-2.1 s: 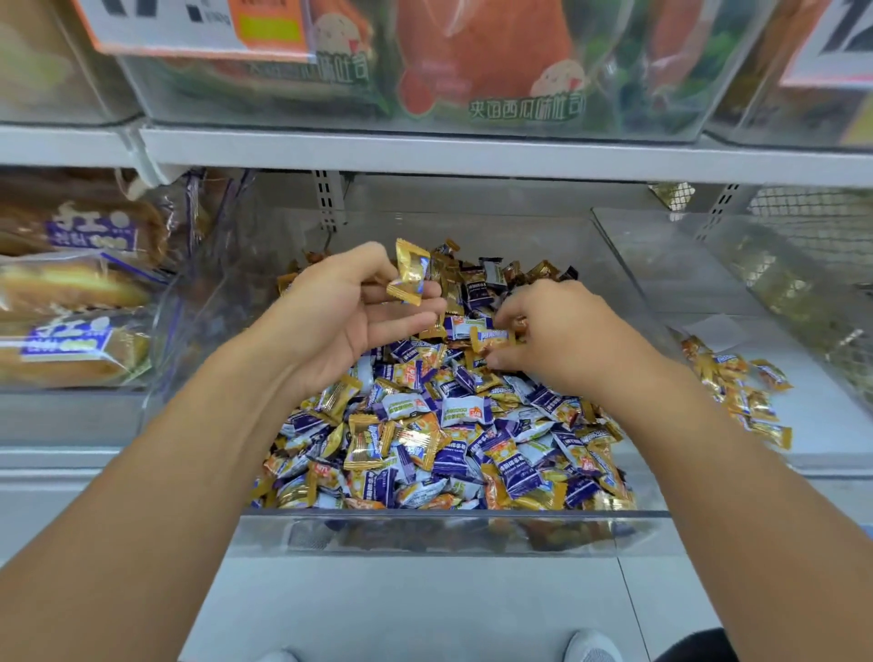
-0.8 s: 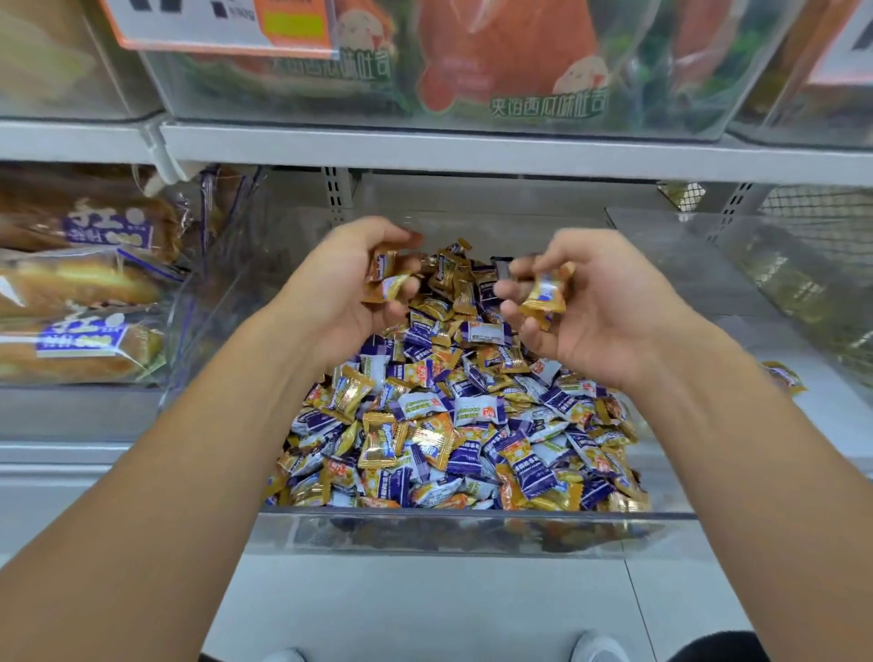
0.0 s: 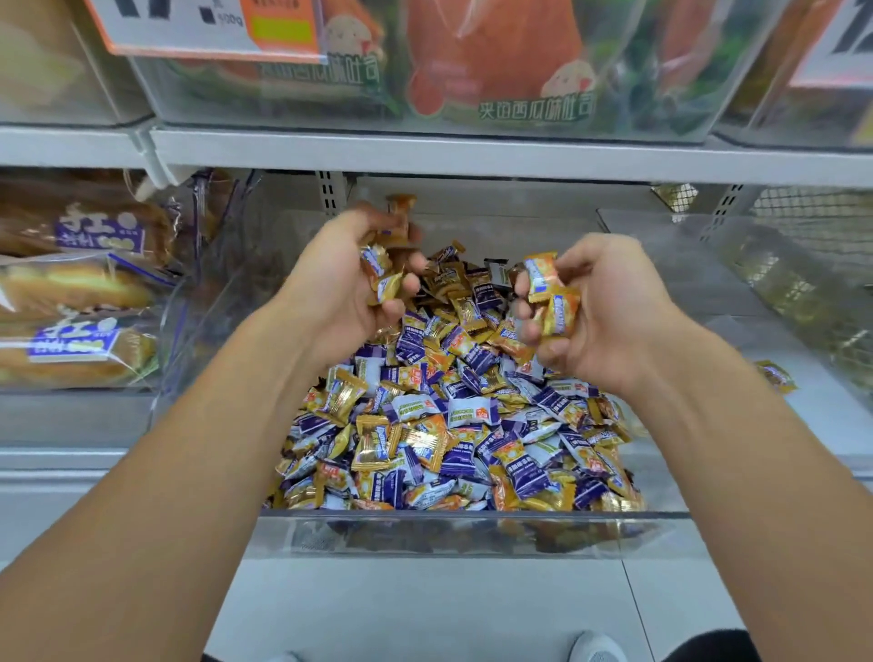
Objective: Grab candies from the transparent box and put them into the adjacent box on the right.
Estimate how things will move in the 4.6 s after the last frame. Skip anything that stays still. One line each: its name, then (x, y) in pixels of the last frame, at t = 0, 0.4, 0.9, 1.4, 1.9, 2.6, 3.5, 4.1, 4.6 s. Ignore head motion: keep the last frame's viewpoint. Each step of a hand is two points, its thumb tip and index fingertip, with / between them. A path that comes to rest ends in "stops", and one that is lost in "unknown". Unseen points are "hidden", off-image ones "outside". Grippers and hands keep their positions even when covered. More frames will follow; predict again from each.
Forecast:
bunch of gold-wrapped candies: (386, 259) (406, 276) (489, 281) (613, 288) (770, 302) hidden hidden hidden hidden
bunch of gold-wrapped candies: (550, 293) (520, 321) (518, 325) (765, 312) (835, 352) hidden hidden hidden hidden
left hand: (399, 227)/(424, 241) (425, 266)/(424, 288) (448, 324)/(431, 326) (619, 279)/(625, 313) (777, 297)/(767, 315) (436, 329)/(428, 291) (404, 374)/(386, 368) (437, 318)/(428, 332) (457, 347)/(435, 354)
right hand: (547, 269)/(519, 294) (494, 329)/(513, 333) (496, 330)/(535, 336) (718, 286)/(696, 320) (829, 315)/(804, 342) (577, 330)/(529, 292) (482, 382)/(443, 344) (528, 337)/(509, 329) (499, 349)/(514, 354)

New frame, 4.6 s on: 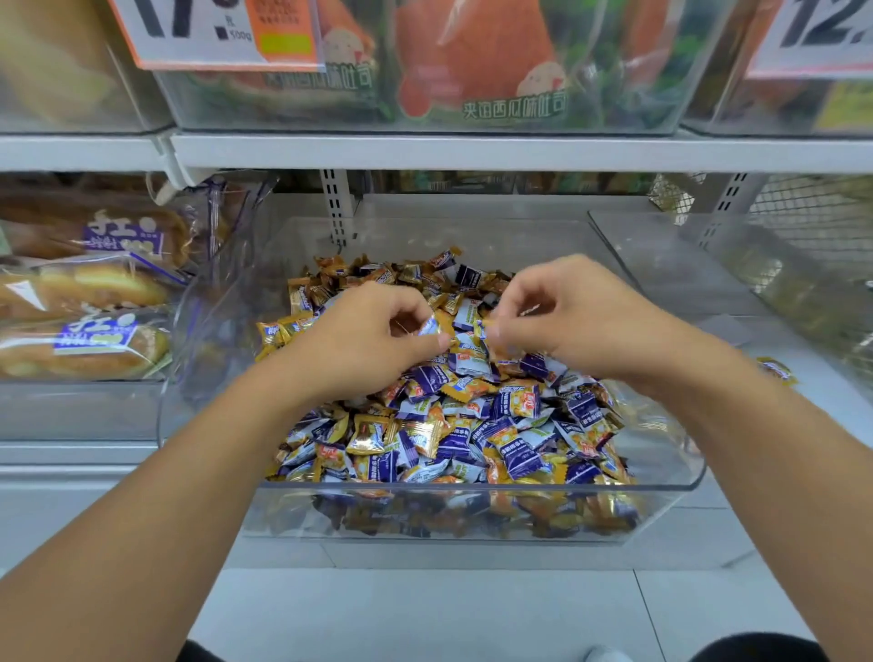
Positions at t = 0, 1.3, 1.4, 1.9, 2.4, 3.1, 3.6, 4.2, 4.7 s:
bunch of gold-wrapped candies: (435, 328) (369, 286) (374, 287) (410, 339) (392, 317) (543, 274) (713, 300) hidden hidden
bunch of gold-wrapped candies: hidden (501, 348) (503, 348) (504, 304) (501, 322) (704, 278) (818, 338) hidden hidden
left hand: (451, 337)/(431, 344) (354, 262)/(389, 268) (366, 242)/(393, 266) (440, 361)/(441, 350) (429, 326)/(402, 340) (564, 284)/(565, 276) (740, 289)/(755, 271) (495, 327)/(494, 312) (453, 416)/(460, 357)
right hand: (491, 336)/(505, 339) (514, 356)/(505, 346) (502, 343)/(504, 345) (474, 281)/(485, 309) (478, 339)/(485, 346) (672, 261)/(677, 287) (820, 309)/(798, 325) (673, 278)/(651, 270) (495, 432)/(481, 379)

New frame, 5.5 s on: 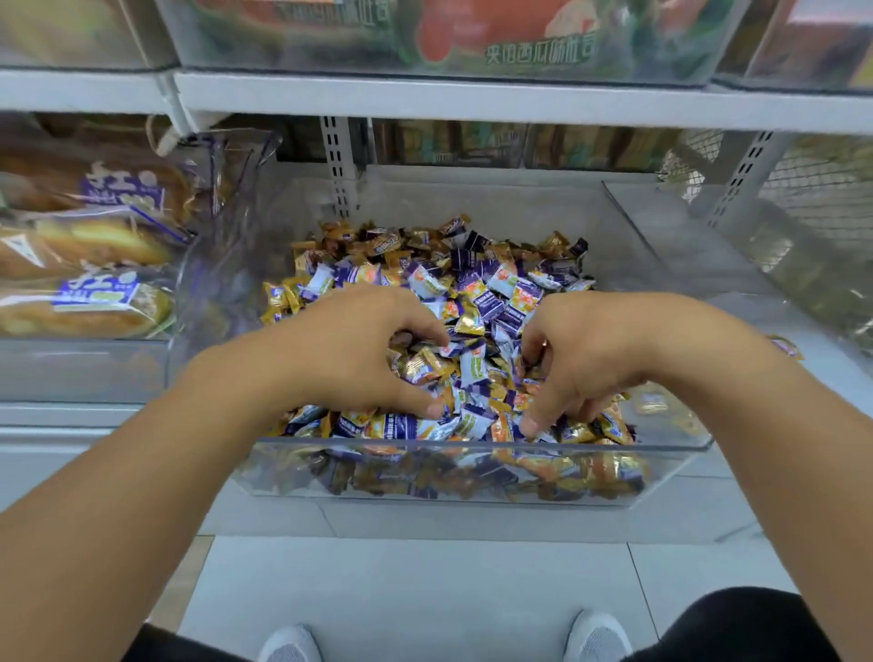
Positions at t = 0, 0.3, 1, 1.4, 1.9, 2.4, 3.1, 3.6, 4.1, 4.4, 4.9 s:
bunch of gold-wrapped candies: hidden hidden hidden hidden (377, 309) (317, 277) (342, 346) (290, 242) (360, 272) (376, 272) (306, 229)
bunch of gold-wrapped candies: hidden hidden hidden hidden hidden hidden (513, 279) (496, 267) (479, 254) (480, 284) (536, 260)
left hand: (453, 407)/(454, 341) (433, 369)/(440, 342) (373, 240)/(416, 241) (344, 333)/(371, 317) (363, 291)/(366, 297) (340, 234)/(336, 255) (356, 349)/(338, 344) (316, 257)/(318, 262) (383, 272)/(348, 292) (393, 283)/(366, 285) (326, 236)/(341, 241)
right hand: (526, 436)/(546, 386) (485, 380)/(497, 364) (440, 287)/(466, 304) (512, 406)/(502, 375) (463, 325)/(463, 319) (478, 348)/(471, 311) (450, 295)/(507, 314) (385, 365)/(420, 357) (447, 233)/(462, 262) (449, 269)/(437, 273) (403, 307)/(394, 299)

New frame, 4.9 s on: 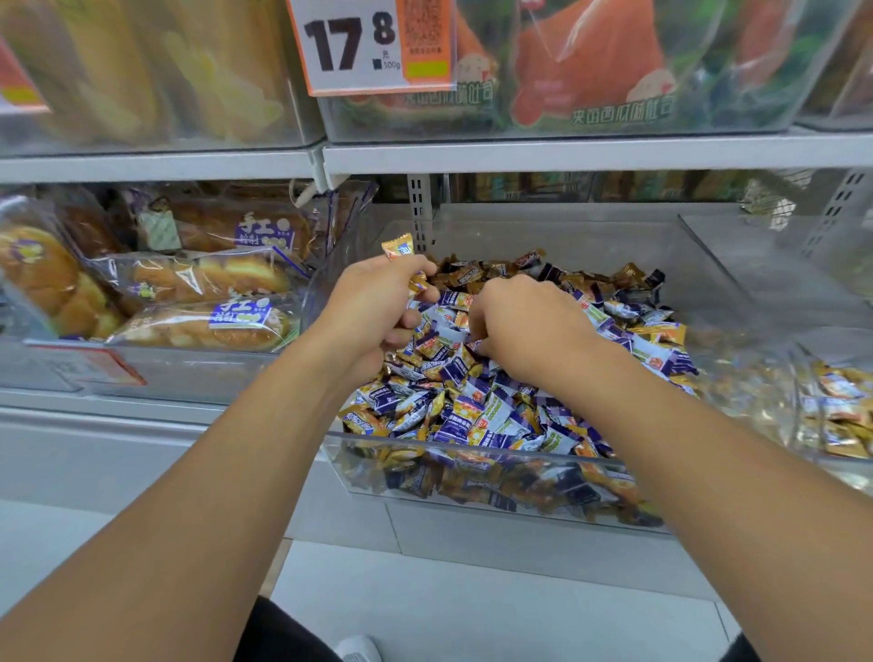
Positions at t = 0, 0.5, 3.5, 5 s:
bunch of gold-wrapped candies: (406, 263) (565, 280) hidden hidden
bunch of gold-wrapped candies: (616, 290) (692, 261) hidden hidden
left hand: (423, 269)/(434, 273) (589, 253)/(608, 283) (473, 299)/(464, 338) (453, 328)/(417, 322)
right hand: (484, 332)/(477, 325) (723, 266)/(728, 277) (500, 329)/(459, 383) (464, 419)/(467, 366)

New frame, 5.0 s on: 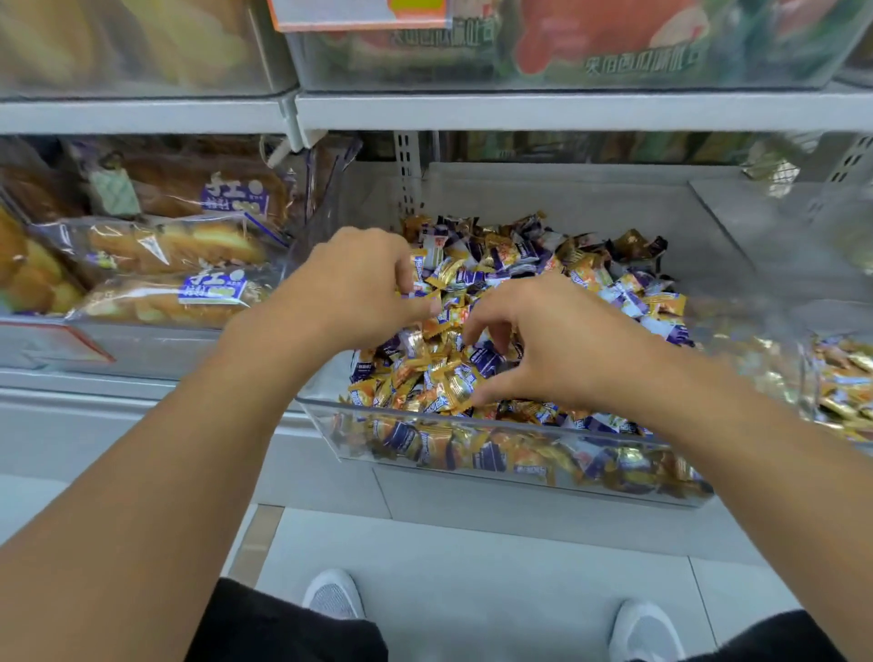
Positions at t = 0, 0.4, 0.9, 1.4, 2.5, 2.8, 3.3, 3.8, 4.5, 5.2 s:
bunch of gold-wrapped candies: hidden hidden (424, 306) (423, 305) (406, 276) (421, 272) (446, 265) (474, 257) (855, 328) hidden
bunch of gold-wrapped candies: hidden hidden hidden hidden (547, 297) (490, 365) (518, 331) (592, 261) outside hidden
left hand: (445, 305)/(406, 298) (427, 388)/(405, 374) (437, 327)/(450, 318) (447, 261)/(451, 295) (421, 266)/(423, 267) (467, 374)/(418, 379) (453, 407)/(427, 393) (532, 291)/(512, 291) outside/(842, 277) (834, 248)/(829, 252)
right hand: (457, 404)/(460, 346) (481, 376)/(490, 354) (502, 283)/(524, 302) (498, 308)/(534, 330) (488, 230)/(528, 294) (465, 419)/(456, 371) (491, 352)/(492, 330) (560, 275)/(562, 278) outside outside/(872, 270)

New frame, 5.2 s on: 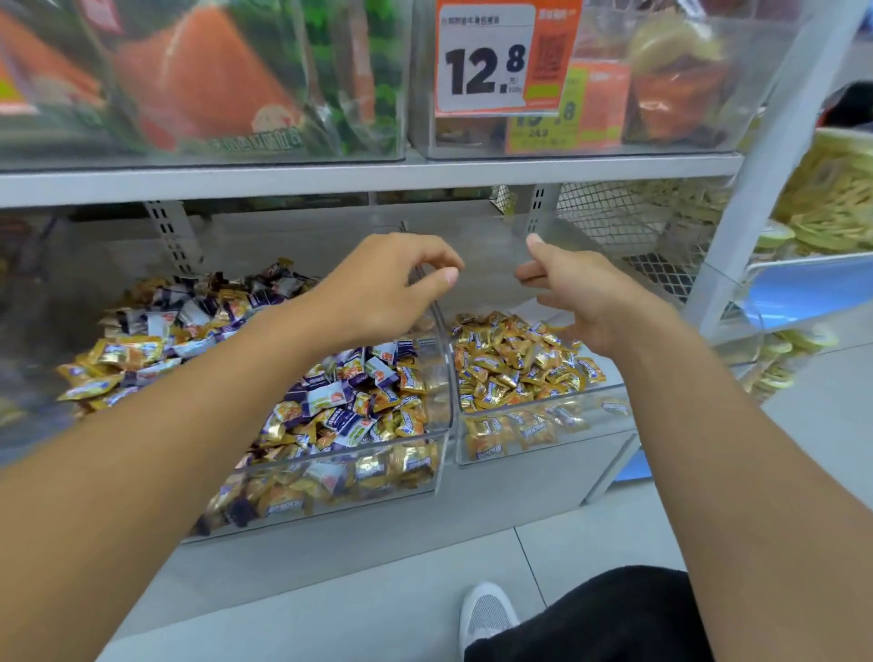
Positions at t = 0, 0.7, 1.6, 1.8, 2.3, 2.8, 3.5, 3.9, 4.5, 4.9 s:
purple-wrapped candy: hidden hidden (176, 329) (152, 340) hidden hidden hidden hidden hidden hidden
bunch of gold-wrapped candies: hidden hidden (244, 307) (268, 309) (281, 300) (281, 305) (281, 313) (286, 315) (295, 318) (283, 331)
bunch of gold-wrapped candies: hidden hidden hidden hidden hidden hidden (186, 361) (202, 367) (224, 374) (238, 379)
left hand: (451, 270)/(460, 272) (259, 426)/(259, 344) (213, 348)/(199, 348) (199, 346)/(193, 351) (200, 411)/(207, 340) (212, 425)/(208, 371) (174, 358)/(190, 319) (211, 353)/(194, 363) (195, 357)/(200, 356) (280, 412)/(237, 395)
right hand: (523, 235)/(508, 277) (277, 350)/(331, 364) (247, 299)/(246, 293) (279, 332)/(273, 277) (296, 311)/(288, 291) (297, 288)/(308, 302) (258, 301)/(250, 317) (233, 403)/(226, 372) (258, 306)/(256, 319) (247, 345)/(239, 348)

